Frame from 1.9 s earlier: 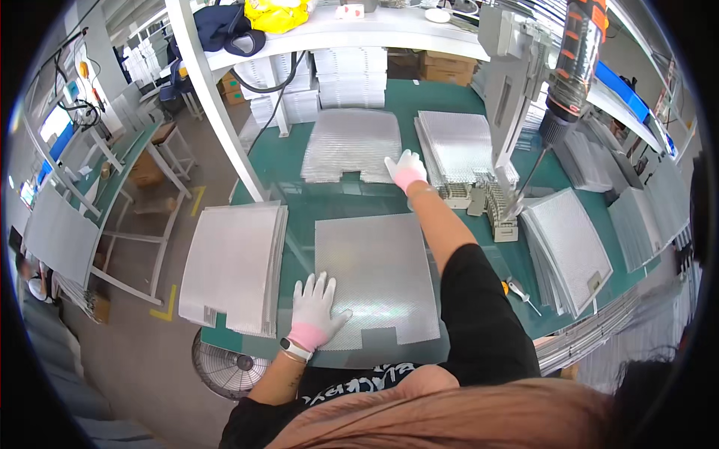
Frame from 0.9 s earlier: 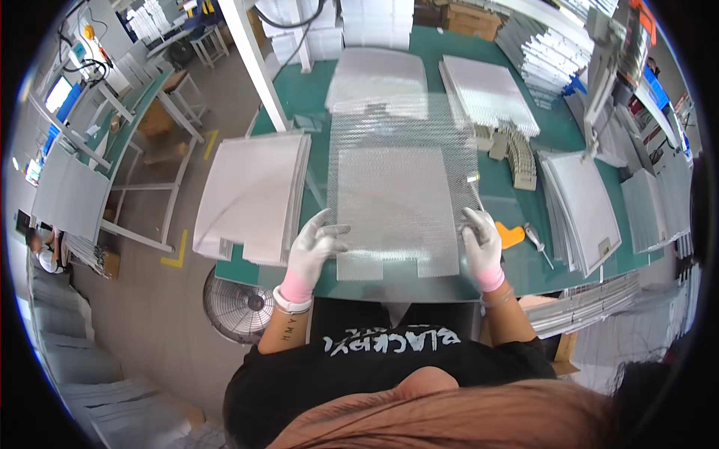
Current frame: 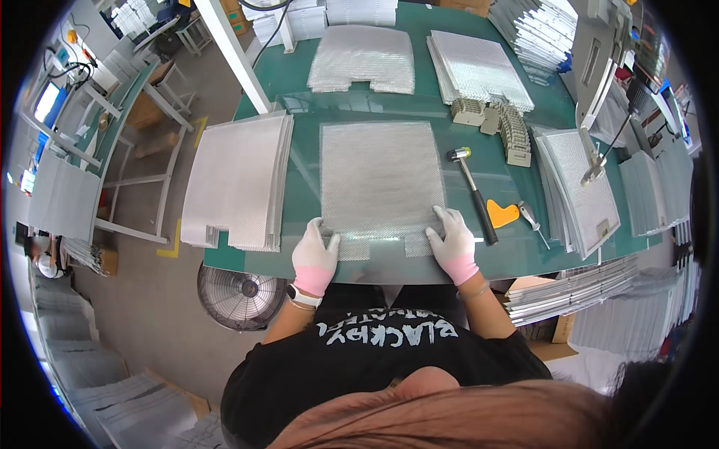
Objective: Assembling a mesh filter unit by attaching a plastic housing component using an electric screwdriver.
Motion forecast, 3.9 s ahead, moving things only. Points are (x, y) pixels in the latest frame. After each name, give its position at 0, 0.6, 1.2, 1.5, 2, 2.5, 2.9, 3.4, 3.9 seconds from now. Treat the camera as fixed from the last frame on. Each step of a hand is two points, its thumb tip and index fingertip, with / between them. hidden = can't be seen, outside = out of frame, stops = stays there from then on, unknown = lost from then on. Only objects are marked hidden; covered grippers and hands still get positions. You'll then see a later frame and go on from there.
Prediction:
coarse shiny metal mesh sheet: (480, 67) (480, 67) (480, 50) (487, 44) (373, 149) (383, 182) (384, 178) (389, 205) (387, 211)
left hand: (337, 235)/(319, 219) (338, 238)/(333, 210) (330, 252)/(317, 219) (355, 259)/(349, 226) (332, 230)/(315, 198) (356, 233)/(334, 200) (355, 233)/(334, 200) (360, 258)/(351, 217) (368, 318)/(374, 307)
right hand: (430, 230)/(438, 207) (456, 130)/(463, 129) (479, 68)/(502, 64) (511, 73)/(540, 67) (443, 233)/(468, 192) (433, 232)/(448, 201) (432, 231)/(444, 203) (485, 125)/(499, 123) (482, 127)/(500, 123)

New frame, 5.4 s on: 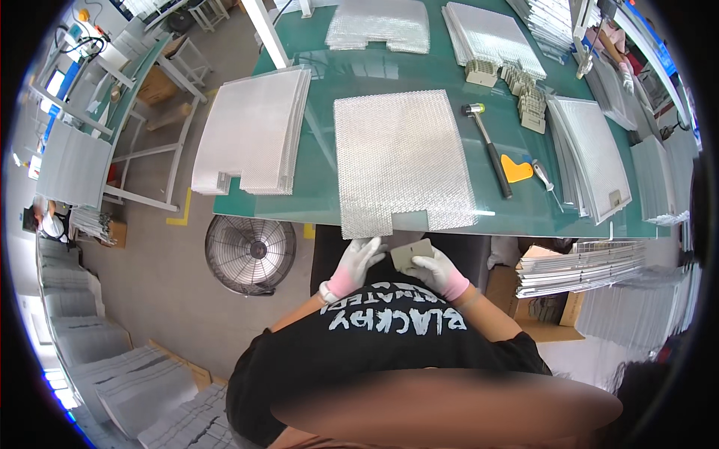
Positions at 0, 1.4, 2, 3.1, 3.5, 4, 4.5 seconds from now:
coarse shiny metal mesh sheet: (402, 159) (402, 159) (417, 196) (419, 174) (409, 138) (402, 131) (402, 131)
beige plastic latch housing: (412, 254) (406, 244) (446, 264) (423, 233) (407, 188) (408, 179) (408, 179)
bendable aluminum frame strip: hidden hidden hidden hidden hidden (572, 270) (458, 252)
left hand: (373, 241)/(383, 241) (389, 285)/(394, 283) (448, 248)/(460, 219) (339, 145)/(334, 126) (378, 181)/(377, 142) (441, 268)/(448, 263) (341, 215)/(372, 209)
right hand: (412, 258)/(406, 246) (414, 247)/(404, 244) (457, 251)/(448, 251) (487, 214)/(498, 200) (526, 286)/(527, 294) (493, 250)/(482, 257) (488, 283)/(486, 269)

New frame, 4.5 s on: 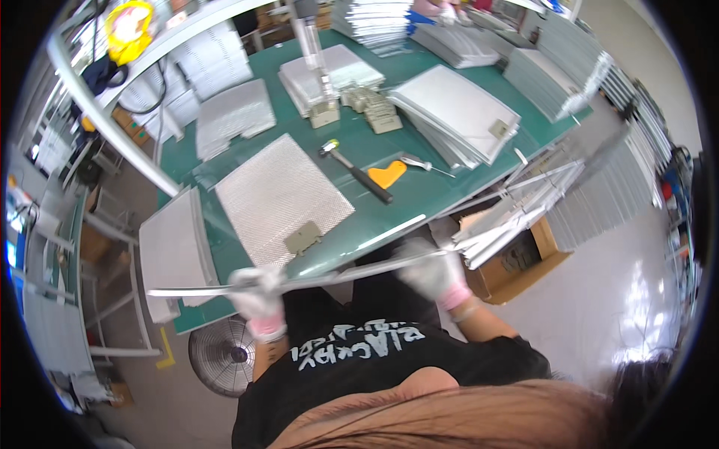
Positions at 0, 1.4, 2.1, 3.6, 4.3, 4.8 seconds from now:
coarse shiny metal mesh sheet: (282, 202) (282, 202) (265, 207) (267, 205) (276, 162) (220, 171)
beige plastic latch housing: (302, 237) (302, 237) (272, 252) (290, 237) (320, 242) (285, 273)
bendable aluminum frame strip: (365, 271) (366, 324) (357, 334) (363, 331) (356, 354) (331, 341)
left hand: (247, 290)/(274, 275) (221, 209)/(222, 206) (315, 236)/(325, 228) (241, 263)/(222, 243) (260, 287)/(232, 259) (208, 314)/(191, 296)
right hand: (419, 278)/(410, 268) (314, 185)/(317, 172) (364, 248)/(358, 223) (333, 207)/(331, 202) (380, 211)/(371, 190) (359, 220)/(347, 189)

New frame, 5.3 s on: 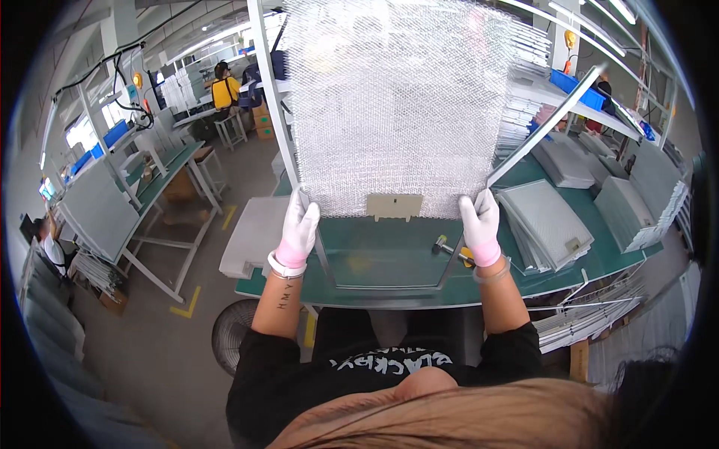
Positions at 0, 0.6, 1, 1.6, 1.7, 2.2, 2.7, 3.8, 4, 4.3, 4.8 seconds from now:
coarse shiny metal mesh sheet: (395, 112) (393, 182) (395, 211) (388, 232) (387, 236) (399, 335) (394, 339) (404, 331) (405, 331) (404, 331) (399, 322)
beige plastic latch housing: (394, 205) (391, 252) (390, 268) (386, 274) (385, 271) (394, 288) hidden (387, 286) stops
bendable aluminum frame strip: (386, 288) (389, 284) (387, 276) (382, 266) (382, 260) (388, 270) (423, 267) (385, 267) stops
left hand: (318, 202)/(313, 181) (339, 247)/(335, 228) (327, 218)/(325, 199) (319, 222)/(322, 199) (320, 224)/(322, 207) (361, 321)/(388, 298) (417, 290)/(426, 285) (352, 311)/(369, 293) (350, 311)/(368, 292) (349, 311)/(367, 292) (345, 298)/(344, 283)
right hand: (463, 196)/(466, 201) (446, 242)/(444, 231) (461, 214)/(461, 203) (467, 205)/(462, 193) (466, 203)/(462, 196) (478, 341)/(474, 330) (482, 318)/(475, 311) (484, 300)/(482, 301) (484, 301)/(482, 300) (486, 309)/(479, 301) (476, 273)/(475, 272)

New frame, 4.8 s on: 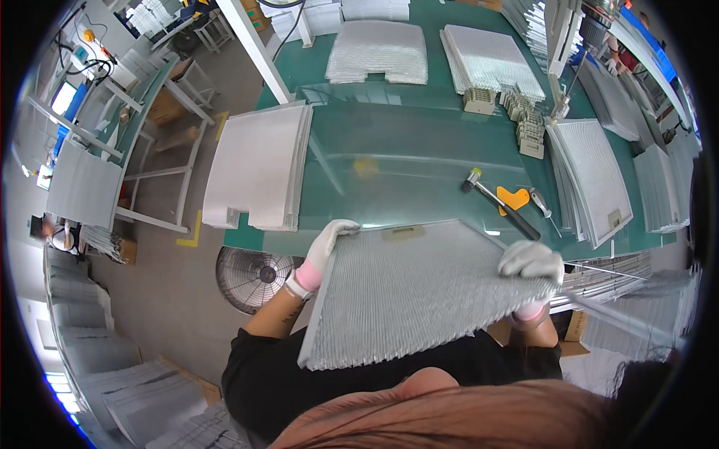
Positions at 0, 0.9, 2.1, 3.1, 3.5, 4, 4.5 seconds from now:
coarse shiny metal mesh sheet: (418, 292) (401, 149) (407, 181) (421, 189) (418, 202) stops
beige plastic latch housing: (402, 233) (401, 217) (407, 233) (417, 243) (414, 253) stops
bendable aluminum frame strip: (402, 226) (401, 225) (407, 238) (417, 247) (413, 257) stops
left hand: (353, 244)/(351, 224) (361, 219)/(329, 192) (300, 162)/(283, 129) (336, 154)/(331, 141) (341, 145)/(299, 109) (333, 132)/(300, 110) (322, 137)/(299, 116)
right hand: (528, 289)/(525, 273) (500, 108)/(502, 126) (509, 159)/(564, 119) (506, 166)/(466, 134) (503, 171)/(457, 149) (503, 165)/(454, 133) (499, 168)/(460, 144)

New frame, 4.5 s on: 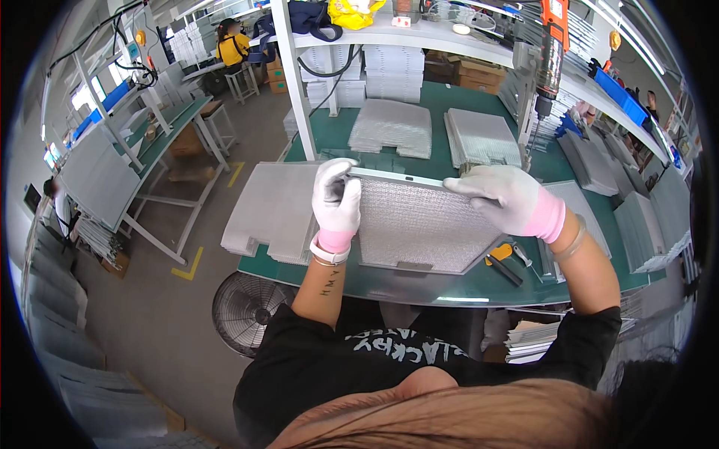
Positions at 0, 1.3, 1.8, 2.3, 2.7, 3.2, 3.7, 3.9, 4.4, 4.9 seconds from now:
coarse shiny metal mesh sheet: (422, 223) (390, 211) (397, 211) (398, 209) (396, 208) (394, 207) (396, 197) (399, 197) (396, 197) (393, 196)
beige plastic latch housing: (415, 266) (347, 201) (352, 196) (352, 193) (350, 192) (348, 192) (353, 185) (358, 183) stops
bendable aluminum frame strip: (413, 271) (341, 201) (345, 193) (344, 191) (343, 190) (341, 190) (345, 183) (350, 181) stops
black-handled mallet: (494, 262) (496, 256) (584, 246) (544, 248) (531, 252) (494, 262) stops
electric screwdriver with screw feeder: (550, 65) (550, 65) (550, 65) (550, 65) (550, 65) (550, 65) (541, 106) (542, 110) (526, 118) (533, 131)
left hand: (355, 180)/(341, 161) (473, 230)/(487, 229) (474, 228)/(468, 215) (478, 228)/(476, 217) (478, 230)/(479, 216) (488, 225)/(475, 224) (490, 212)/(482, 210) (492, 216)/(488, 212) (489, 229)/(490, 222) (490, 229)/(493, 222)
right hand: (479, 201)/(452, 183) (500, 268)/(503, 263) (568, 277)/(582, 238) (554, 280)/(559, 243) (535, 282)/(537, 247) (550, 100)/(577, 71) (545, 66)/(540, 70) (544, 72)/(536, 73) (531, 97)/(514, 93) (539, 117)/(499, 84)

